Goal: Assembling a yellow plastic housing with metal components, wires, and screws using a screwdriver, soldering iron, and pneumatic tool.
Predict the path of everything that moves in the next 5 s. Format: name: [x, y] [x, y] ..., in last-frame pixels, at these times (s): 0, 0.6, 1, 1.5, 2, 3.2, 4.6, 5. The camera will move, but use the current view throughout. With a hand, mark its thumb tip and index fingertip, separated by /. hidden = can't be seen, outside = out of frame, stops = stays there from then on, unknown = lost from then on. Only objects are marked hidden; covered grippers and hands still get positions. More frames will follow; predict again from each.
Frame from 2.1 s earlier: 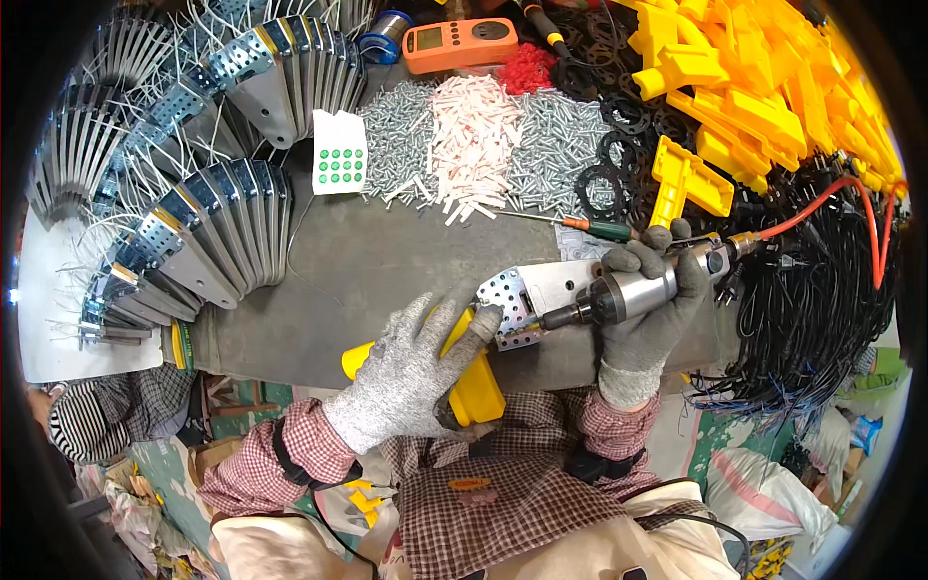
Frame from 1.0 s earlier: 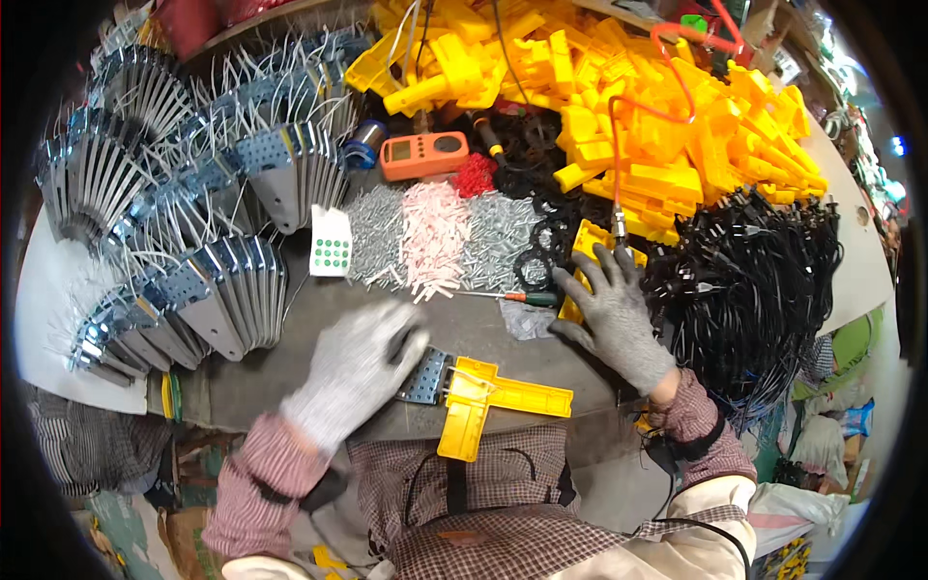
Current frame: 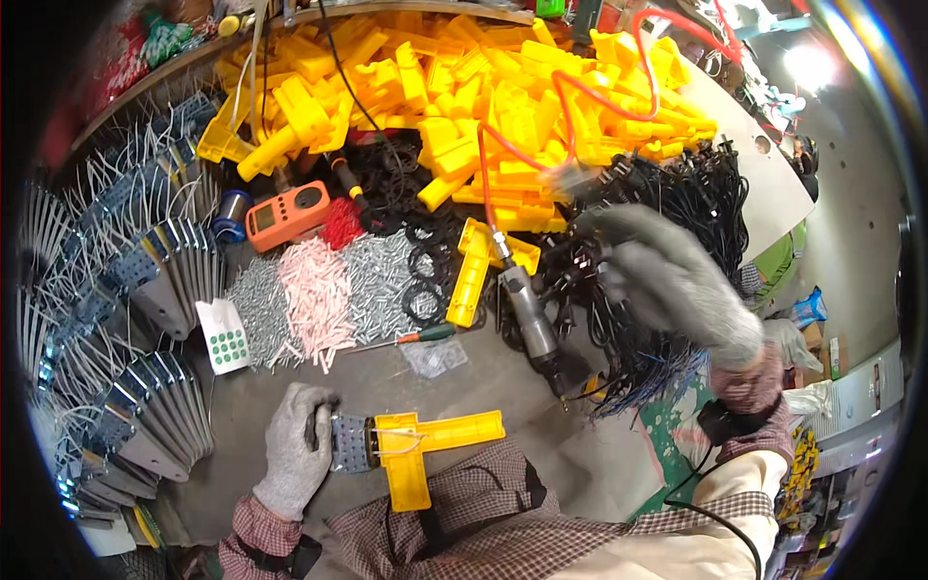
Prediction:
black power cord: [583, 232] [502, 337] [491, 338] [462, 317] [447, 318] [446, 309] [456, 311] [458, 314]
pale pink insulating sleeve: hidden hidden hidden hidden [410, 396] [346, 374] [375, 351] [368, 395]
left hand: [326, 410]/[329, 402] [306, 449]/[311, 438] [303, 453]/[308, 446] [459, 458]/[510, 421] [399, 404]/[377, 349] [337, 376]/[346, 366] [299, 360]/[287, 341] [291, 376]/[286, 355]
right hand: [622, 253]/[594, 230] [584, 328]/[586, 310] [519, 390]/[533, 377] [525, 320]/[503, 319] [484, 379]/[470, 361] [384, 387]/[379, 370] [393, 355]/[381, 346] [378, 385]/[377, 376]

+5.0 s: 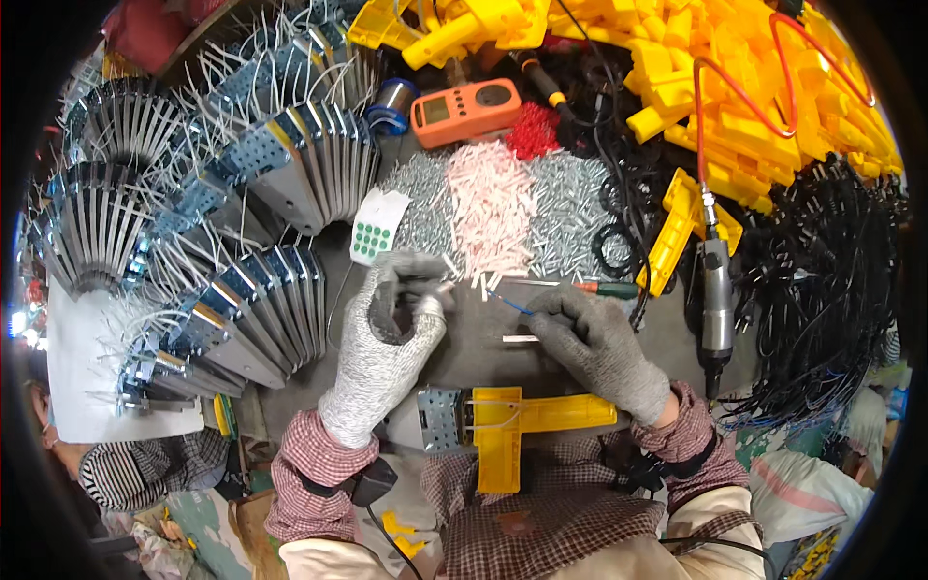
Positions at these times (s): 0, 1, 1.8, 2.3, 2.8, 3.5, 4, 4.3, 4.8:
black power cord: [645, 275] [645, 280] [651, 282] [636, 267] [647, 288] [645, 288] [641, 272] [638, 286] [644, 306]
pale pink insulating sleeve: [445, 287] hidden [533, 318] hidden hidden hidden hidden hidden hidden
red indicator light with leads: hidden hidden hidden hidden [506, 136] [537, 298] [544, 316] [516, 350] [527, 357]
left hand: [434, 300]/[433, 275] [531, 345]/[531, 315] [510, 313]/[492, 316] [382, 418]/[359, 409] [502, 129]/[502, 121] [502, 257]/[484, 207] [539, 336]/[527, 324] [488, 330]/[483, 317] [499, 431]/[495, 417]
right hand: [534, 332]/[534, 320] [552, 328]/[514, 276] [531, 339]/[521, 309] [557, 309]/[565, 302] [540, 309]/[522, 293] [538, 324]/[536, 316] [547, 317]/[547, 298] [548, 366]/[546, 342] [531, 377]/[529, 360]

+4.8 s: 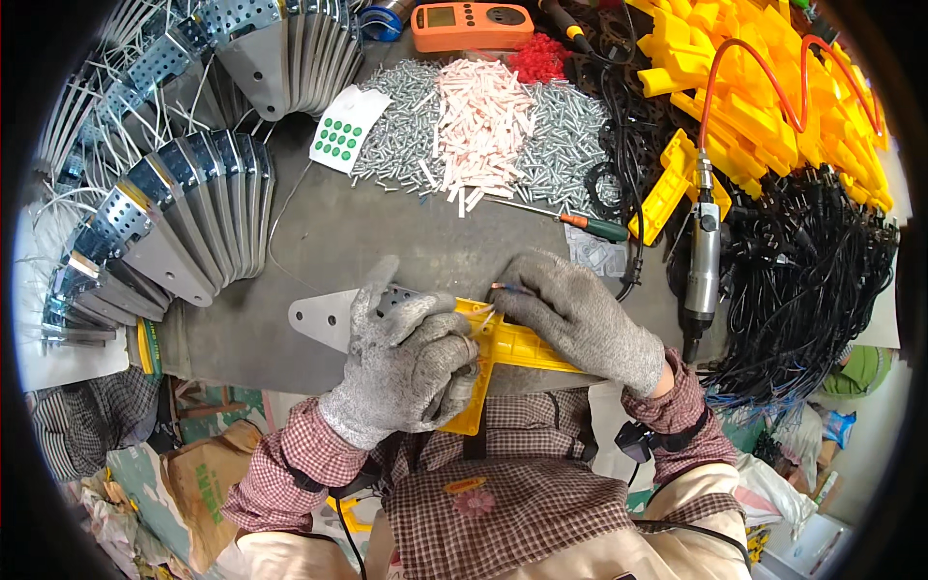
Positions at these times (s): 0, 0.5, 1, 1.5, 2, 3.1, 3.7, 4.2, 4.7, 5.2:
black power cord: [638, 246] [639, 245] [629, 230] [629, 238] [627, 240] [636, 256] [640, 249] [638, 253] [638, 263] [636, 242]
red indicator light with leads: [500, 287] [507, 275] [465, 288] [441, 294] [448, 301] [490, 298] [452, 290] [446, 273] [461, 285] [476, 297]
left hand: [461, 373]/[460, 355] [472, 310]/[477, 280] [475, 303]/[477, 286] [476, 301]/[477, 281] [480, 310]/[473, 262] [486, 310]/[487, 282] [482, 300]/[490, 277] [411, 277]/[422, 211] [453, 395]/[476, 375] [464, 333]/[479, 309]
right hand: [505, 310]/[501, 292] [510, 291]/[502, 278] [506, 275]/[490, 274] [502, 293]/[500, 276] [500, 298]/[485, 279] [501, 310]/[499, 283] [514, 315]/[507, 283] [504, 291]/[502, 273] [501, 294]/[493, 277] [535, 315]/[524, 281]

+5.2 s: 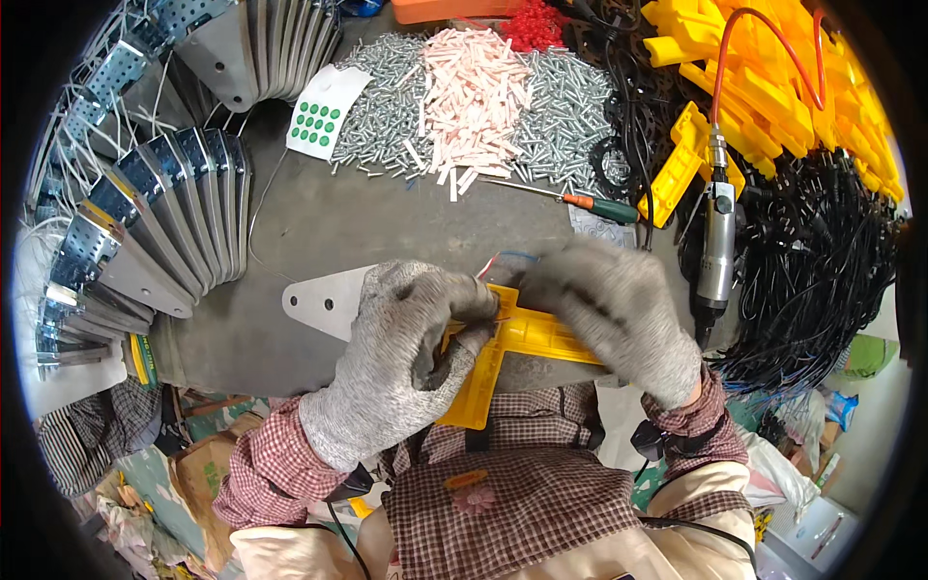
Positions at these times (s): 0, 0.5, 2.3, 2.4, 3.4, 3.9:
black power cord: [648, 225] [641, 220] [639, 224] [638, 222] [618, 287] [618, 287]
red indicator light with leads: [474, 291] [492, 305] hidden hidden [465, 263] [465, 263]
black and yellow soldering iron: outside outside outside outside outside [621, 90]
thin solder wire: [255, 215] [255, 215] [255, 215] [255, 215] [256, 187] [445, 210]
left hand: [462, 329]/[478, 305] [480, 329]/[478, 286] [464, 278]/[469, 253] [464, 276]/[467, 254] [293, 246]/[306, 215] [396, 238]/[429, 216]
right hand: [539, 309]/[527, 271] [522, 318]/[514, 299] [509, 301]/[501, 265] [509, 299]/[501, 266] outside [651, 31]/[624, 36]

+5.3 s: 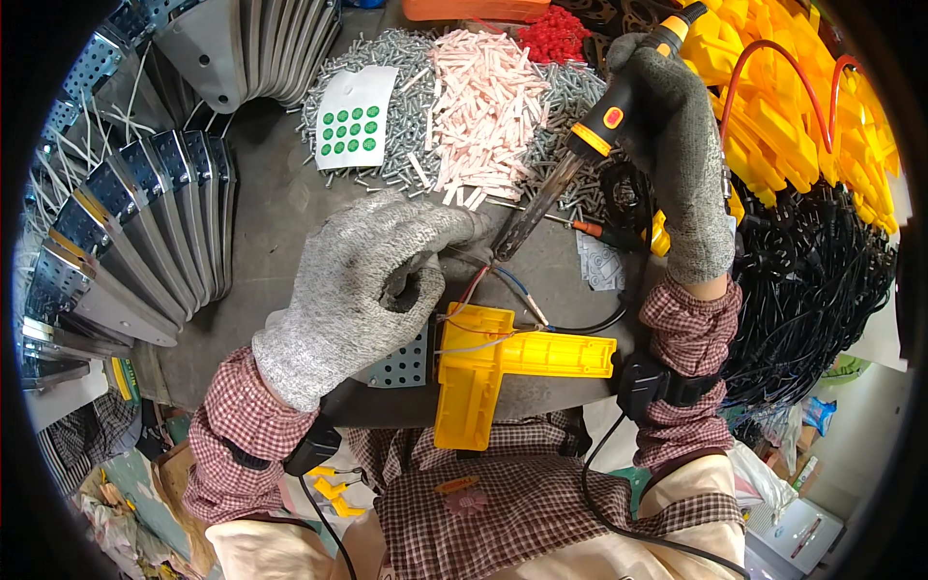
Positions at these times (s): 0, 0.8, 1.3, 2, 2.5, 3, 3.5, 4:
black and yellow soldering iron: [594, 136] [587, 139] [625, 157] [610, 156] [605, 156] [602, 157] [678, 118] outside
thin solder wire: [484, 246] [484, 249] [510, 292] [507, 288] [513, 293] [259, 134] [262, 180] [262, 180]
left hand: [432, 258]/[470, 224] [414, 262]/[464, 231] [410, 299]/[469, 265] [418, 299]/[478, 262] [426, 300]/[486, 270] [258, 286]/[283, 250] [483, 346]/[490, 314] [445, 365]/[460, 339]
right hand: [649, 56]/[616, 60] [622, 63]/[593, 58] [655, 65]/[616, 61] [642, 52]/[598, 59] [638, 53]/[599, 56] [636, 54]/[595, 58] [738, 69]/[699, 65] outside

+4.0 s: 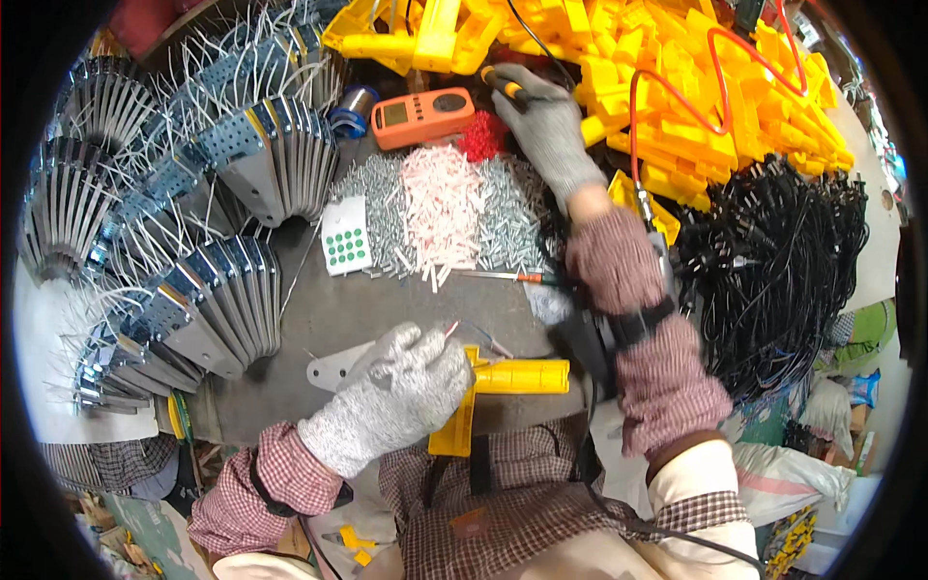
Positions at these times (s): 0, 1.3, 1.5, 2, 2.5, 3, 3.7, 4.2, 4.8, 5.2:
yellow housing with metal heating plate: [452, 377] [454, 396] [451, 391] [448, 375] [449, 368] [453, 371] [430, 354] [437, 353] [431, 357] [426, 361]
black power cord: [563, 326] [592, 290] [592, 286] [591, 280] [592, 283] [593, 287] [546, 302] [553, 299] [559, 296] [563, 295]
pale pink insulating sleeve: hidden [491, 373] [485, 366] [472, 351] [475, 391] [476, 382] [467, 363] [478, 363] hidden hidden
pale pink insulating sleeve: [502, 349] [496, 360] [493, 350] [477, 334] [472, 312] [471, 309] [440, 304] stops
green and orange screwdriver: [538, 278] [538, 278] [538, 278] [538, 278] [538, 278] [538, 278] [584, 284] [488, 322] [519, 256] [546, 194]
left hand: [441, 393]/[449, 371] [470, 378]/[465, 362] [453, 383]/[452, 363] [451, 367]/[454, 338] [449, 408]/[456, 383] [459, 387]/[480, 354] [465, 398]/[448, 365] [473, 410]/[457, 365] [462, 272]/[412, 231] [463, 404]/[458, 351]
right hand: [496, 94]/[497, 69] [515, 371]/[506, 352] [511, 358]/[504, 351] [501, 343]/[497, 338] [491, 304]/[500, 305] [486, 310]/[493, 304] [574, 296]/[562, 270] [471, 339]/[472, 328] [451, 349]/[445, 325] [563, 304]/[561, 268]

